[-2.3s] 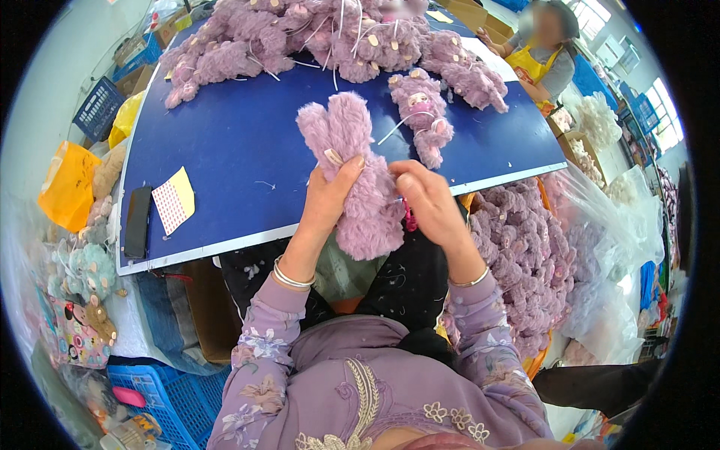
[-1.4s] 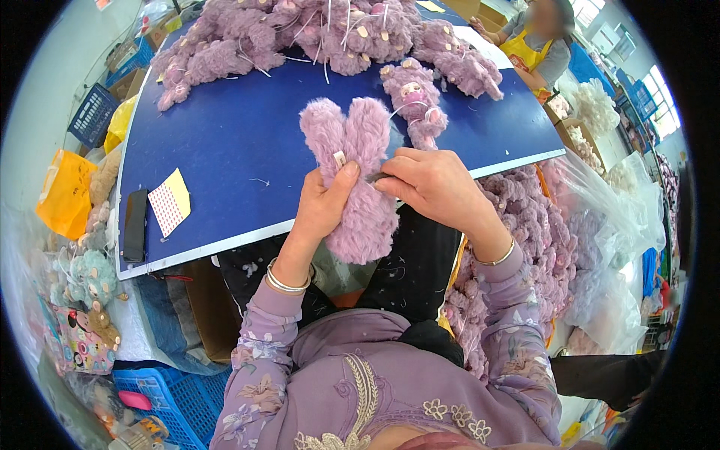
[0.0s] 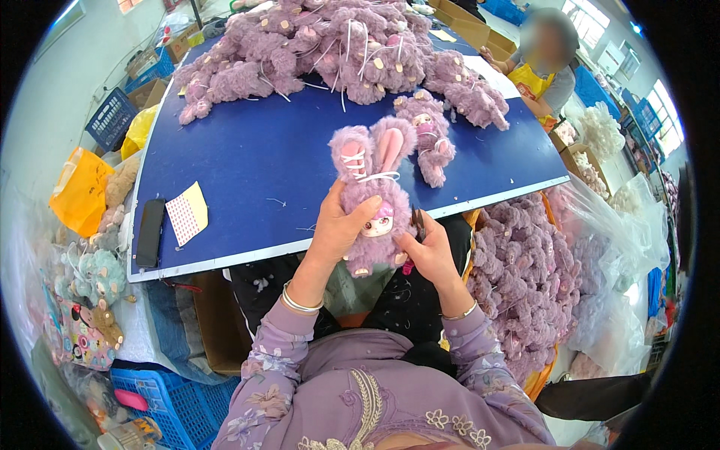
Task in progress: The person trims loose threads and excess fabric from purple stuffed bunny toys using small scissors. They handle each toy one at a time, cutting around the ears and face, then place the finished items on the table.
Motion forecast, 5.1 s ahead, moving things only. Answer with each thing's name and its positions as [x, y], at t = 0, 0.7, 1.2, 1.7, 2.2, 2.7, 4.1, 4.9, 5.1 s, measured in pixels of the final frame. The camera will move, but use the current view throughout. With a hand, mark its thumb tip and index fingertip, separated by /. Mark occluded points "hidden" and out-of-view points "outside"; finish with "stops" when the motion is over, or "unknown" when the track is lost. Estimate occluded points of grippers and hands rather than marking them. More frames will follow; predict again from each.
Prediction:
small scissors with pink cord: [419, 223] [456, 196] [483, 175] [470, 153] [462, 203] [428, 221] hidden hidden hidden
purple stuffed bunny: [374, 202] [578, 266] hidden hidden hidden hidden hidden hidden hidden
purple stuffed bunny: [428, 133] [428, 133] [436, 193] [432, 225] [427, 210] [391, 209] [502, 152] hidden hidden
left hand: [377, 198]/[368, 173] [379, 193]/[385, 184] [406, 204]/[405, 149] [431, 260]/[431, 217] [429, 246]/[414, 210] [407, 215]/[398, 196] [497, 151]/[490, 132] [383, 152]/[388, 149] [386, 153]/[390, 151]
right hand: [396, 236]/[399, 227] [433, 154]/[458, 141] [466, 192]/[459, 185] [457, 155]/[449, 163] [439, 193]/[435, 194] [401, 239]/[405, 209] [470, 185]/[461, 184] [469, 118]/[490, 99] [463, 120]/[478, 106]

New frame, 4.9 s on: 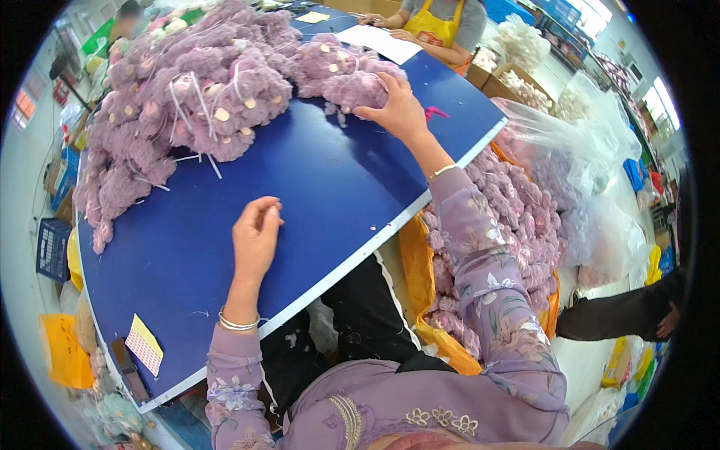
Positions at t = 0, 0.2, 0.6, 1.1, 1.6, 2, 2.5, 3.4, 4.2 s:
purple stuffed bunny: [358, 90] [345, 92] [324, 145] [293, 226] [248, 207] [254, 233] [248, 210] [249, 216] [246, 208]
purple stuffed bunny: hidden [383, 73] [358, 111] [150, 258] stops
left hand: [273, 208]/[277, 200] [277, 207]/[281, 200] [284, 204]/[277, 191] [266, 257]/[247, 221] [229, 238]/[222, 212] [221, 247]/[238, 227] [260, 263]/[248, 224] [262, 247]/[243, 209] [250, 245]/[226, 202]
right hand: [361, 110]/[380, 74] [358, 111]/[371, 85] [370, 157]/[371, 123] [324, 191]/[322, 180] [286, 207]/[290, 161] [263, 241]/[245, 207] [250, 236]/[246, 188] [245, 214]/[244, 189] [268, 229]/[266, 217]

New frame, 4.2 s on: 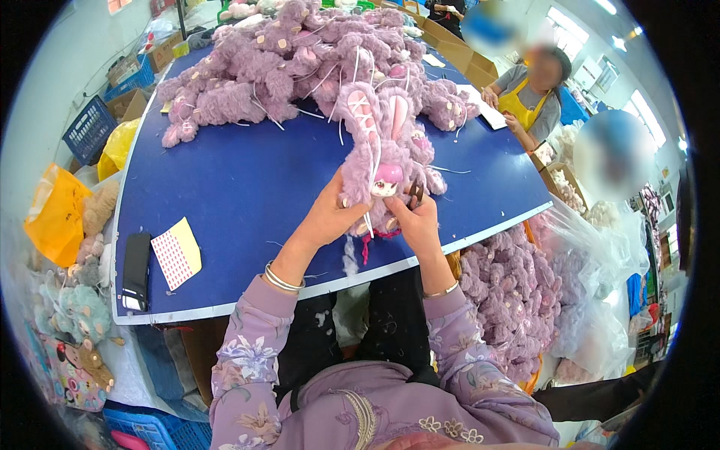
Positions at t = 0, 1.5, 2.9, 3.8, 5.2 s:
small scissors with pink cord: [416, 193] [426, 183] [403, 210] [379, 170] [375, 190]
purple stuffed bunny: [423, 160] [374, 187] [376, 193] [577, 252] hidden
bunch of purple stuffed bunnies: [377, 67] [377, 67] [377, 67] [377, 67] [435, 165]
left hand: [370, 203]/[360, 161] [382, 206]/[384, 180] [384, 217]/[379, 188] [295, 69]/[297, 68] [371, 134]/[352, 115]
right hand: [387, 199]/[386, 190] [401, 189]/[404, 177] [376, 223]/[385, 188] [368, 171]/[365, 177] [361, 205]/[356, 215]

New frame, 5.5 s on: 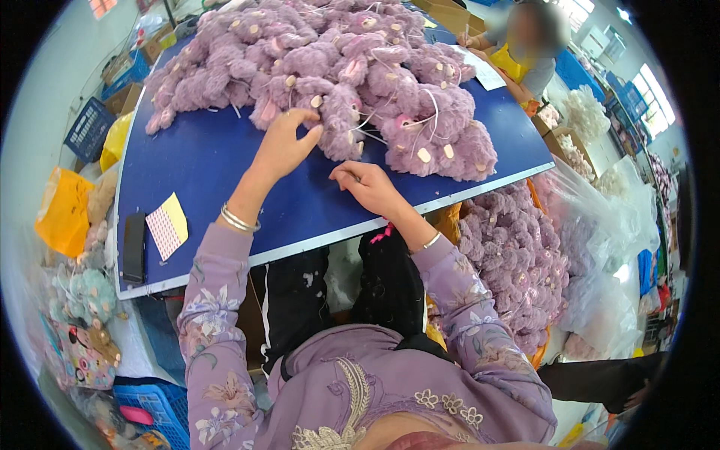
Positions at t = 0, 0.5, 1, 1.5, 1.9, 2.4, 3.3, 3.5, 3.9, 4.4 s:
small scissors with pink cord: [351, 174] [346, 136] [321, 203] hidden hidden hidden [324, 165] [325, 163] [327, 145] [330, 129]
purple stuffed bunny: [340, 124] [321, 118] [280, 163] [281, 144] [272, 160] [259, 171] [266, 146] [273, 148] [622, 146] hidden
left hand: [317, 129]/[314, 119] [309, 151]/[307, 139] [296, 158]/[302, 140] [296, 156]/[294, 134] [273, 140]/[275, 134] [251, 140]/[253, 148] [287, 169]/[286, 137] [290, 168]/[287, 136] [252, 124]/[258, 114] [264, 130]/[265, 128]
right hand: [338, 177]/[334, 181] [329, 151]/[344, 134] [316, 204]/[314, 190] [301, 180]/[305, 154] [306, 195]/[301, 177] [300, 201]/[296, 193] [301, 178]/[297, 163] [305, 177]/[301, 164] [404, 83]/[387, 77] [319, 139]/[323, 132]

